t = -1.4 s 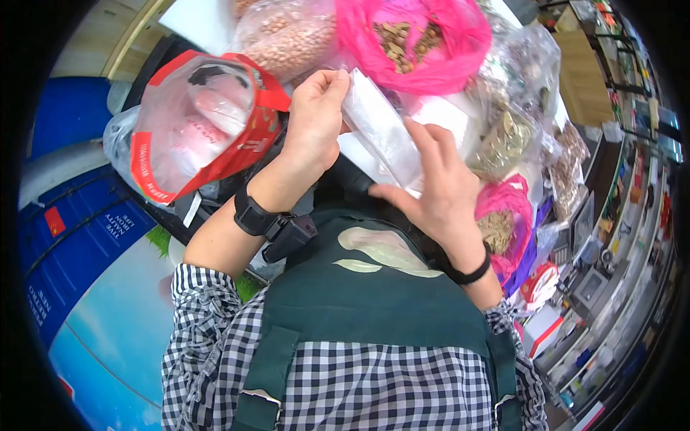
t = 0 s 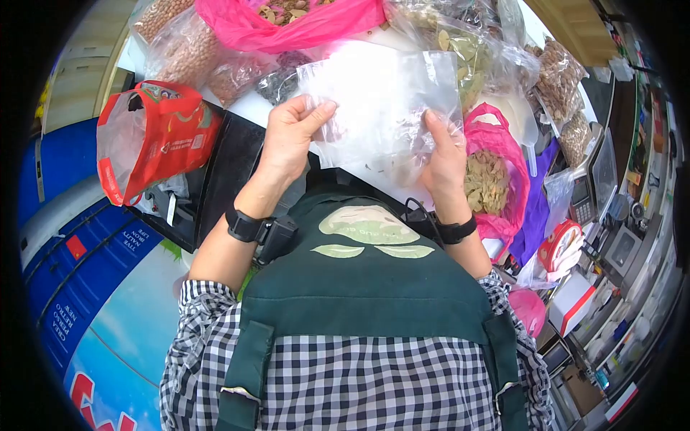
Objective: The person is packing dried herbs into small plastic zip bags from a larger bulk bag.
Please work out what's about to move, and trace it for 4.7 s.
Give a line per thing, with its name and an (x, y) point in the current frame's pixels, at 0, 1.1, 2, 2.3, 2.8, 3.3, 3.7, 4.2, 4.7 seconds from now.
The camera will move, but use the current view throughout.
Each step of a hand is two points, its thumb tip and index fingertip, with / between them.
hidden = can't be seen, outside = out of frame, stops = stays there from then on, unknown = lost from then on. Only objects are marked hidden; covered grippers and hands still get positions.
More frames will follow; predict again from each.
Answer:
stack of clear zip bags: (361, 108) (301, 96) (222, 153) (89, 151) (120, 168) (152, 152) hidden hidden hidden
single clear zip bag: hidden (349, 124) (351, 172) (351, 185) (341, 182) (323, 180) (342, 193) (447, 212) (498, 234)
left hand: (332, 106)/(340, 103) (293, 102)/(291, 76) (216, 159)/(211, 140) (80, 156)/(76, 141) (119, 160)/(121, 156) (145, 138)/(153, 137) (160, 135)/(164, 133) (399, 193)/(425, 127) (501, 217)/(491, 215)
right hand: (426, 114)/(415, 109) (341, 137)/(353, 98) (298, 179)/(307, 175) (320, 153)/(323, 153) (319, 147)/(321, 148) (299, 149)/(303, 149) (328, 160)/(334, 160) (518, 175)/(460, 141) (520, 241)/(512, 239)

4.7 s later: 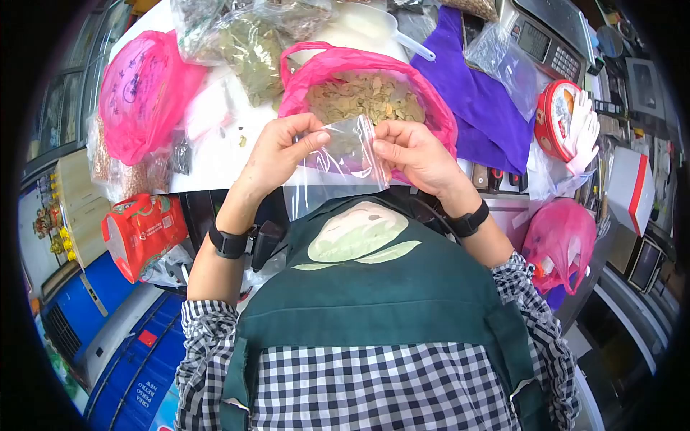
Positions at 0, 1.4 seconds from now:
single clear zip bag: (336, 157) (308, 120)
left hand: (327, 136)/(322, 143) (293, 137)/(301, 143)
right hand: (376, 142)/(372, 148) (306, 148)/(311, 148)

